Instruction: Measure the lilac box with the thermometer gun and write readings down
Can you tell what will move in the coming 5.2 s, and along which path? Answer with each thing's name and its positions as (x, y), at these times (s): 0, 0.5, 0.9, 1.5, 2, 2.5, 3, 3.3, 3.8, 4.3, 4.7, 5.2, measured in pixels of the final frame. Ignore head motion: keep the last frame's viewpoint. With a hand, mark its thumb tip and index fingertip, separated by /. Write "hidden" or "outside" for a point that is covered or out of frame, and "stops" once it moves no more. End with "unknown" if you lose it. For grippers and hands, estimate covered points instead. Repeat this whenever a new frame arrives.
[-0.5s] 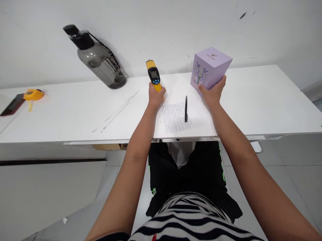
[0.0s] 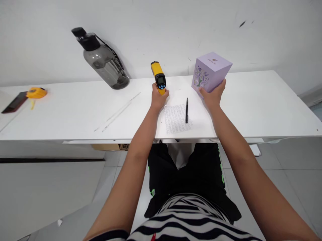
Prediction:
black pen: (187, 110) (187, 110) (187, 110) (187, 110) (187, 110) (187, 113) (197, 117) (212, 120) (214, 117) (209, 117) stops
left hand: (168, 91)/(161, 85) (169, 92)/(162, 88) (170, 93)/(154, 80) (169, 89)/(141, 71) (187, 129)/(187, 120) (188, 142)/(190, 132) (189, 139)/(189, 130) (189, 139)/(189, 129) (189, 139)/(190, 129) (187, 138)/(190, 129) stops
right hand: (201, 89)/(223, 77) (202, 89)/(223, 77) (202, 88)/(223, 76) (202, 87)/(226, 69) (205, 85)/(228, 70) (184, 108)/(183, 107) (195, 110)/(193, 110) (195, 117)/(197, 121) (194, 113)/(196, 124) (191, 117)/(195, 127) stops

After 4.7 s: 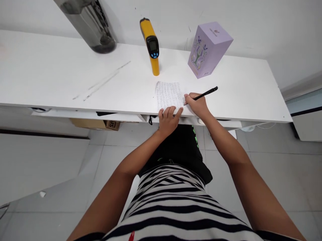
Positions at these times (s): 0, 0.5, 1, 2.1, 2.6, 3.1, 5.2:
yellow and black thermometer gun: (151, 44) (151, 44) (151, 44) (151, 44) (151, 44) (151, 44) (155, 27)
black pen: (201, 95) (201, 94) (201, 94) (203, 94) (202, 95) (214, 98) (186, 66)
left hand: (176, 116)/(180, 108) (176, 116)/(179, 109) (176, 116)/(179, 109) (177, 115)/(180, 110) (175, 115)/(179, 109) (176, 116)/(180, 108) (165, 39)/(162, 41)
right hand: (185, 95)/(187, 104) (185, 95)/(188, 104) (186, 94)/(187, 104) (188, 94)/(189, 103) (187, 96)/(189, 105) (202, 83)/(192, 94) (209, 52)/(231, 57)

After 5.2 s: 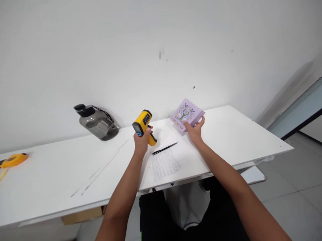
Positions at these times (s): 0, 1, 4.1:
yellow and black thermometer gun: (143, 125) (162, 132) (162, 133)
lilac box with floral print: (187, 116) (179, 121) (180, 120)
left hand: (151, 127)/(150, 126) (169, 137)/(166, 135) (168, 137)/(166, 134)
right hand: (184, 121)/(203, 115) (175, 132)/(193, 116) (177, 130)/(195, 113)

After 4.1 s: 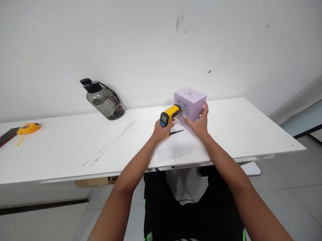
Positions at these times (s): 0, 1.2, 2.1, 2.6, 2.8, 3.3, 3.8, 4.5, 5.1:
yellow and black thermometer gun: (169, 117) (158, 110) (158, 108) stops
lilac box with floral print: (190, 105) (205, 102) stops
black pen: (175, 133) (175, 133) (205, 146) (202, 145) stops
left hand: (175, 122)/(173, 119) (165, 114)/(161, 113) (166, 114)/(162, 112) unknown
right hand: (185, 117)/(207, 101) (189, 116)/(193, 108) (183, 141)/(183, 144) (183, 146)/(188, 155) (183, 146)/(188, 155) stops

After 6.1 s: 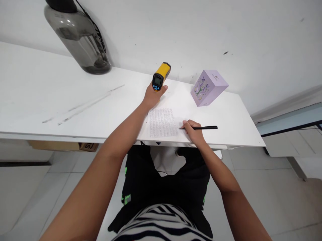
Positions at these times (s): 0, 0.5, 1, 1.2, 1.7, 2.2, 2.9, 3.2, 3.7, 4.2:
yellow and black thermometer gun: (160, 78) (160, 77) (160, 77) (159, 78) (159, 79) (159, 77) (165, 89) (172, 97) (171, 96) (170, 94)
lilac box with floral print: (209, 88) (209, 88) (209, 88) (209, 88) (209, 88) (205, 84) (203, 78) (194, 77) (195, 78) (191, 79)
black pen: (199, 128) (196, 130) (187, 132) (173, 128) (170, 116) stops
left hand: (168, 87)/(163, 83) (166, 86)/(161, 84) (166, 86)/(161, 84) (167, 86)/(161, 85) (167, 87)/(161, 84) (166, 87)/(162, 86) (169, 96)/(164, 90) (174, 104)/(170, 97) (175, 103)/(168, 103) (175, 103)/(170, 103)
right hand: (183, 121)/(182, 129) (179, 122)/(178, 129) (175, 127)/(174, 120) (178, 124)/(177, 113) (187, 115)/(192, 104) (199, 90)/(224, 83) (190, 89)/(209, 83) (182, 92)/(202, 81) stops

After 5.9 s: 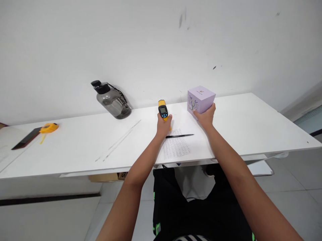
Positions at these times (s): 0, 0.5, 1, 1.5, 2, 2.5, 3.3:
yellow and black thermometer gun: (163, 110) (164, 110) (167, 110) (165, 115) (168, 116) (165, 118) (165, 118)
black pen: (180, 136) (180, 136) (180, 136) (180, 136) (189, 114) (205, 120) (197, 120)
left hand: (170, 115)/(165, 115) (171, 115)/(166, 115) (173, 117)/(165, 111) (171, 121)/(164, 117) (175, 117)/(167, 108) (183, 127)/(183, 127) (184, 125)/(184, 121)
right hand: (194, 111)/(211, 101) (193, 112)/(210, 102) (193, 112)/(210, 102) (183, 120)/(186, 107) (192, 119)/(193, 117) (197, 111)/(186, 119) (182, 121)/(187, 126)

